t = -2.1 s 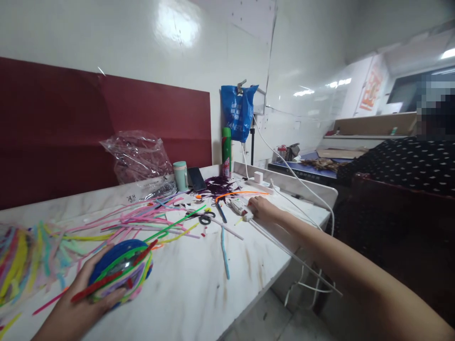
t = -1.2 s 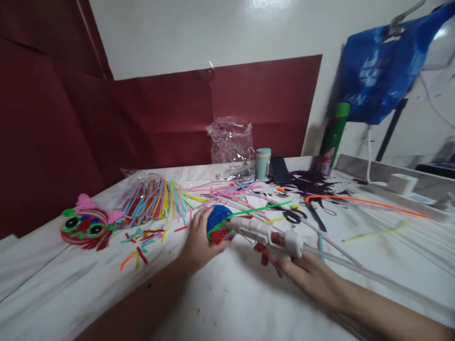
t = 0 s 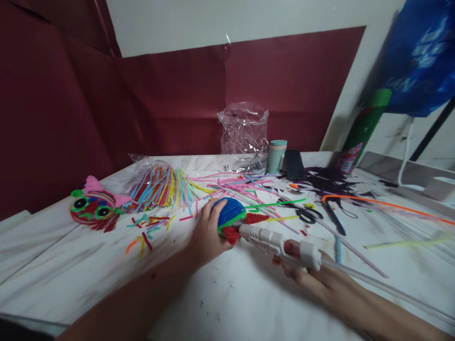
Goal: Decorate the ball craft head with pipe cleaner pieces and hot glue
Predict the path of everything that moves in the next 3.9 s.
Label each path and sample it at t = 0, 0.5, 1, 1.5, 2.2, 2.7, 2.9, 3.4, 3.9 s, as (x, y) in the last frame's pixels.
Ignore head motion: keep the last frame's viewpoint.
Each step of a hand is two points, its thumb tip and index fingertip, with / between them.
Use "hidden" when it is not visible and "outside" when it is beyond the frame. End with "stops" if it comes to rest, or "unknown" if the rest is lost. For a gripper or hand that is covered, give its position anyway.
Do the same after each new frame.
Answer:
right hand: (286, 262)/(277, 265) (287, 262)/(278, 267) (289, 263)/(281, 268) (290, 260)/(281, 265) (287, 262)/(280, 265) (289, 260)/(281, 265) (289, 258)/(283, 264) (289, 258)/(286, 268) (288, 258)/(282, 266)

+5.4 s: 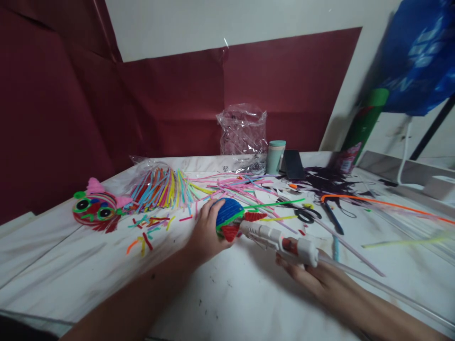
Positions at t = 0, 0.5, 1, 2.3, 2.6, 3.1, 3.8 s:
white hot glue gun: (279, 241) (281, 240) (278, 241) (282, 237) (292, 231) (298, 233) (281, 237)
right hand: (286, 259)/(278, 263) (286, 258)/(279, 265) (286, 259)/(277, 264) (288, 257)/(280, 264) (291, 249)/(286, 261) (297, 249)/(289, 262) (288, 253)/(282, 266)

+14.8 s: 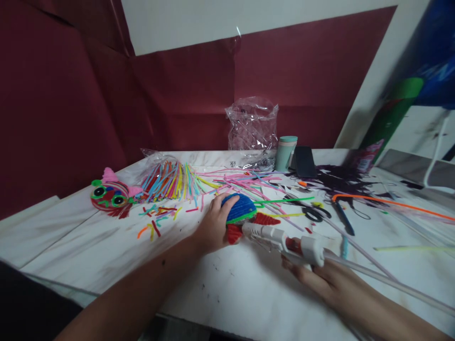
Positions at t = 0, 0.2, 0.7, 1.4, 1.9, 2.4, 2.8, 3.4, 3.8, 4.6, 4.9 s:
ball craft head with blue top: (239, 217) (238, 216) (238, 216) (237, 216) (238, 217) (238, 217) (238, 216) (238, 217) (237, 216) (221, 201) (211, 194)
white hot glue gun: (282, 241) (284, 241) (287, 239) (284, 239) (286, 239) (285, 240) (288, 238) (283, 240) (284, 238) (326, 212) (344, 199)
left hand: (241, 235)/(239, 198) (240, 235)/(238, 197) (241, 235)/(237, 198) (240, 235)/(235, 197) (241, 235)/(237, 197) (243, 236)/(237, 198) (242, 235)/(236, 197) (243, 235)/(237, 197) (241, 234)/(235, 197) (228, 210)/(214, 185) (218, 197)/(202, 178)
right hand: (290, 259)/(284, 268) (291, 258)/(285, 268) (292, 256)/(290, 270) (290, 258)/(285, 268) (292, 257)/(287, 268) (292, 260)/(287, 270) (294, 257)/(290, 267) (292, 257)/(287, 269) (291, 255)/(288, 267) (314, 229)/(300, 230) (342, 212)/(338, 214)

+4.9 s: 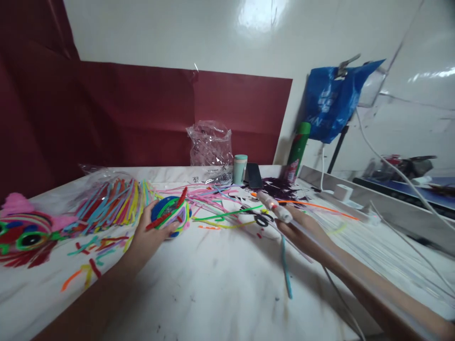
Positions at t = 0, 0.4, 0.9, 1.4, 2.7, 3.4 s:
ball craft head with blue top: (171, 216) (169, 219) (164, 219) (181, 230) (185, 234) (184, 237)
white hot glue gun: (276, 208) (272, 221) (259, 217) stops
long green pipe cleaner: (227, 214) (227, 214) (230, 215) (215, 191) (222, 213) (226, 215)
left hand: (178, 218)/(161, 200) (177, 219)/(162, 202) (174, 220)/(160, 202) (185, 242)/(176, 209) (190, 253)/(184, 211) (181, 237)/(183, 214)
right hand: (278, 218)/(276, 220) (281, 223)/(279, 221) (216, 217)/(212, 218) (211, 188)/(216, 195) (194, 229)/(197, 233) (195, 231)/(198, 234)

